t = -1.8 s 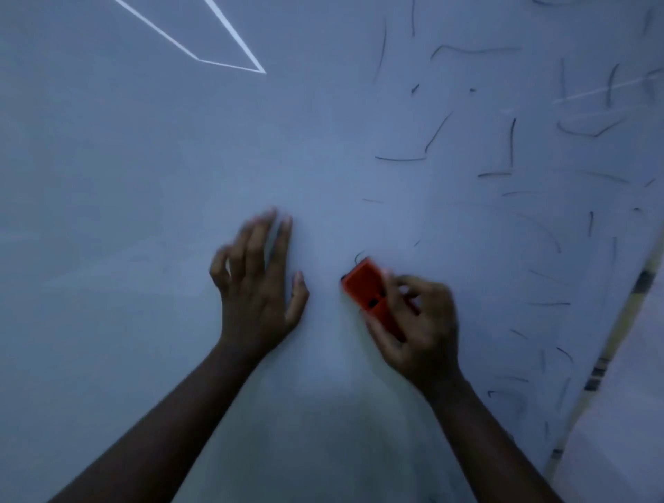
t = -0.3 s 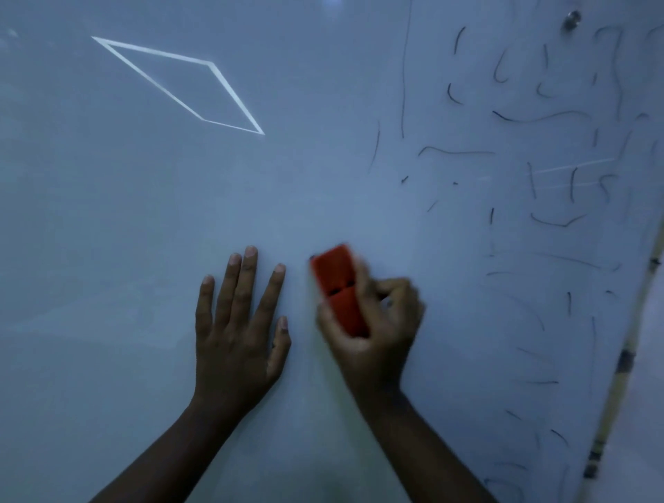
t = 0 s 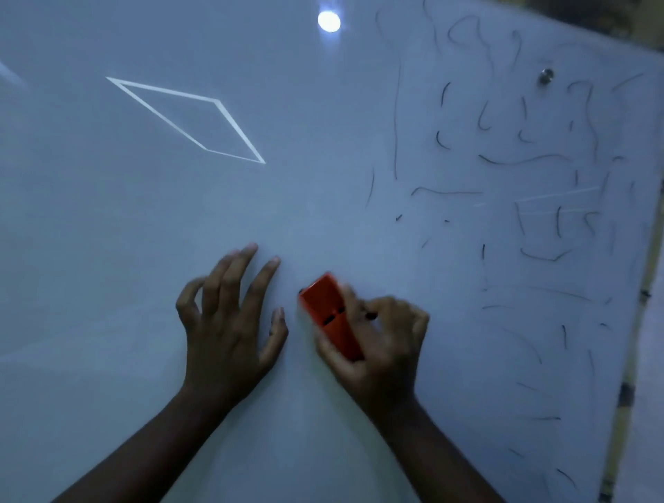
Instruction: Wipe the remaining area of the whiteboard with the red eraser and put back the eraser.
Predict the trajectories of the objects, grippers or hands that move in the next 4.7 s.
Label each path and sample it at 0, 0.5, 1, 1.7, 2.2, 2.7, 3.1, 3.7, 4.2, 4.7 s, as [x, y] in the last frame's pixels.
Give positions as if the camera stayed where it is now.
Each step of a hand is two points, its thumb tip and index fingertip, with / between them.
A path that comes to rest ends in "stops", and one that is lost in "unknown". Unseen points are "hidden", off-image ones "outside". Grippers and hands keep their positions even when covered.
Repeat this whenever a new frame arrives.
red whiteboard eraser: [333, 316] [529, 242] [357, 200] [342, 141] [517, 110] [338, 61] [487, 29] [409, 13] [473, 39] [538, 95]
left hand: [274, 307]/[261, 257] [281, 198]/[265, 134] [282, 202]/[267, 137] [282, 115]/[269, 70] [273, 85]/[262, 23] [277, 88]/[264, 22] [274, 89]/[263, 24] [281, 87]/[262, 30] [336, 94]/[333, 25] [414, 113]/[413, 52]
right hand: [325, 320]/[350, 279] [521, 217]/[562, 214] [345, 207]/[372, 160] [328, 144]/[366, 109] [514, 78]/[566, 68] [324, 58]/[362, 22] [477, 8]/outside [409, 4]/outside [466, 27]/[503, 12] [526, 98]/[564, 71]

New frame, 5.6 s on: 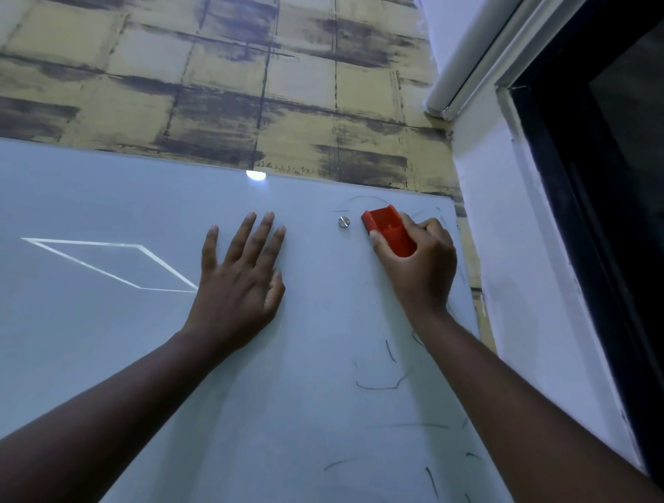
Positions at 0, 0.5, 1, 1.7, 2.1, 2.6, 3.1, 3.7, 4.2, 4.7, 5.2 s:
red whiteboard eraser: [391, 231] [358, 205] [409, 206] [357, 200] [435, 215] [388, 265] [434, 230] [378, 283] [431, 309] [349, 387] [487, 356]
left hand: [274, 271]/[274, 225] [279, 273]/[284, 229] [276, 276]/[281, 230] [278, 277]/[281, 233] [295, 277]/[284, 235] [295, 277]/[284, 235] [295, 280]/[285, 235] [295, 283]/[285, 238] [288, 292]/[286, 248] [290, 307]/[287, 260] [288, 344]/[287, 294]
right hand: [378, 232]/[403, 212] [358, 208]/[372, 181] [403, 205]/[425, 185] [376, 213]/[370, 174] [432, 226]/[448, 197] [402, 282]/[399, 246] [434, 244]/[447, 212] [393, 319]/[384, 272] [447, 344]/[446, 298] [379, 426]/[362, 376] [481, 383]/[505, 348]

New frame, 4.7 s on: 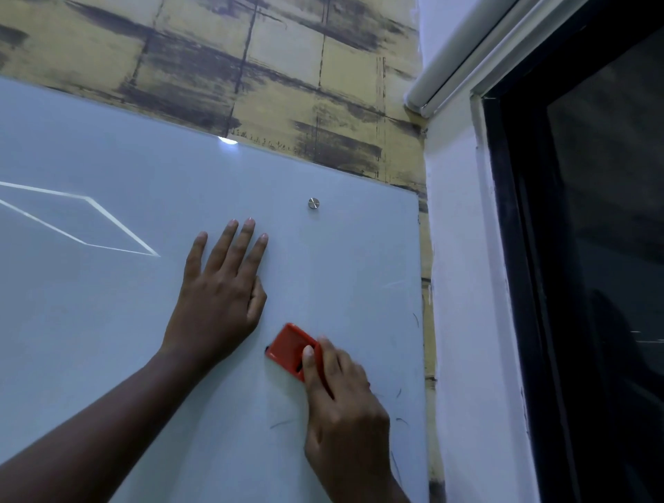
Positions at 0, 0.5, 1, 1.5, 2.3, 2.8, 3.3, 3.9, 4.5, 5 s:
red whiteboard eraser: [301, 358] [425, 338] [269, 440] [411, 384] [319, 490] [424, 495] outside outside outside outside
left hand: [251, 281]/[253, 234] [247, 315]/[250, 267] [245, 333]/[247, 283] [242, 355]/[242, 303] [234, 398]/[231, 342] [225, 451]/[222, 392] [222, 469]/[216, 409] outside/[202, 468] outside/[196, 500] outside
right hand: [324, 393]/[314, 349] [418, 361]/[441, 333] [288, 469]/[280, 433] [403, 413]/[423, 375] outside/[329, 476] [410, 502]/[440, 474] outside outside/[420, 497] outside outside

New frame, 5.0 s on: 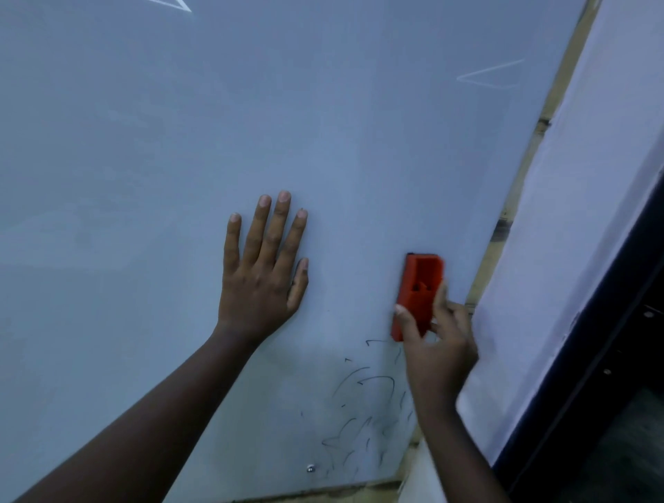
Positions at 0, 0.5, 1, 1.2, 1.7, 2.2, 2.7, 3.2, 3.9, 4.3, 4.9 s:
red whiteboard eraser: [418, 294] [397, 280] [308, 409] [301, 431] [443, 363] [333, 398] [405, 412] [395, 397] [362, 441] [346, 460] [359, 470]
left hand: [298, 254]/[288, 208] [291, 276]/[285, 234] [287, 322]/[281, 284] [286, 331]/[280, 293] [285, 351]/[279, 317] [284, 354]/[278, 319] [286, 356]/[280, 322] [286, 358]/[281, 324] [287, 361]/[283, 327] stops
right hand: [392, 314]/[433, 287] [384, 295]/[426, 263] [318, 427]/[320, 392] [321, 439]/[309, 409] [433, 368]/[466, 363] [326, 417]/[353, 378] [402, 406]/[416, 409] [395, 393]/[397, 392] [362, 428]/[354, 442] [345, 441]/[342, 458] [358, 456]/[357, 470]

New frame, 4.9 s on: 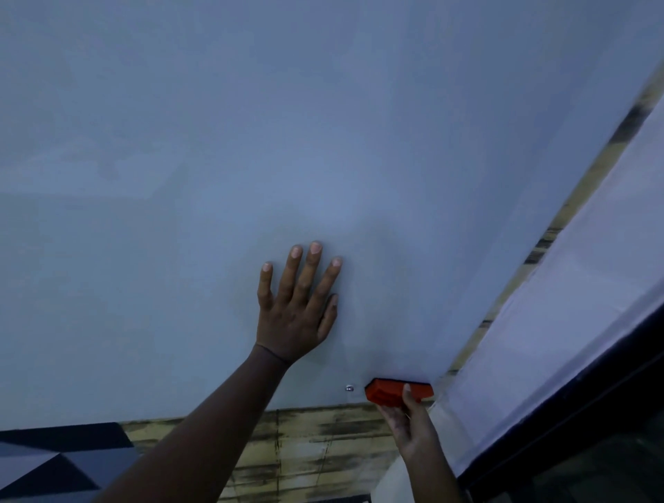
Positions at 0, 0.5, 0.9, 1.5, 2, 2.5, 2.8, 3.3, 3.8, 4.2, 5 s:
red whiteboard eraser: [398, 392] [367, 409] [438, 364] [408, 400] [392, 331] [392, 305] [397, 302] [403, 337] [514, 394] hidden hidden
left hand: [332, 292]/[328, 255] [331, 295]/[329, 258] [331, 297]/[329, 261] [332, 299]/[331, 263] [332, 299]/[331, 264] [332, 300]/[333, 265] [330, 299]/[332, 263] [308, 327]/[311, 273] [220, 351]/[180, 220] unknown
right hand: [399, 381]/[394, 390] [370, 407]/[367, 414] [439, 364]/[445, 364] [420, 393]/[407, 401] [370, 348]/[412, 328] [384, 325]/[418, 295] [379, 320]/[421, 291] [386, 360]/[434, 328] [468, 440]/[613, 378] unknown

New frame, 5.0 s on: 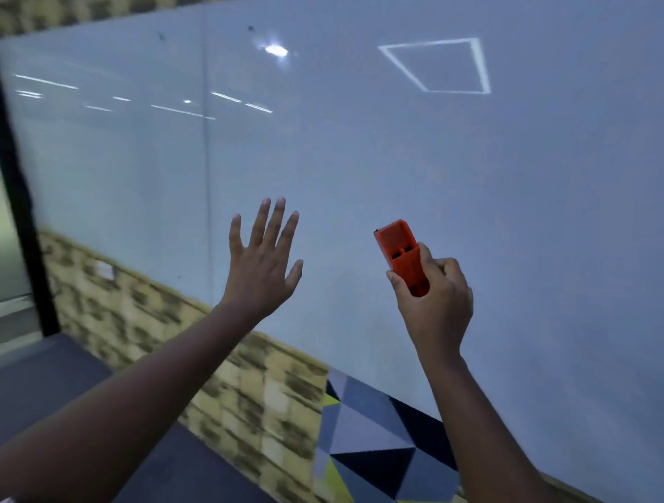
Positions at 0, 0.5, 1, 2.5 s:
red whiteboard eraser: [404, 256] [270, 231] [145, 225] outside
left hand: [295, 256]/[285, 209] [150, 249]/[126, 207] outside unknown
right hand: [392, 275]/[424, 246] [259, 245]/[279, 220] [146, 241]/[159, 211] outside

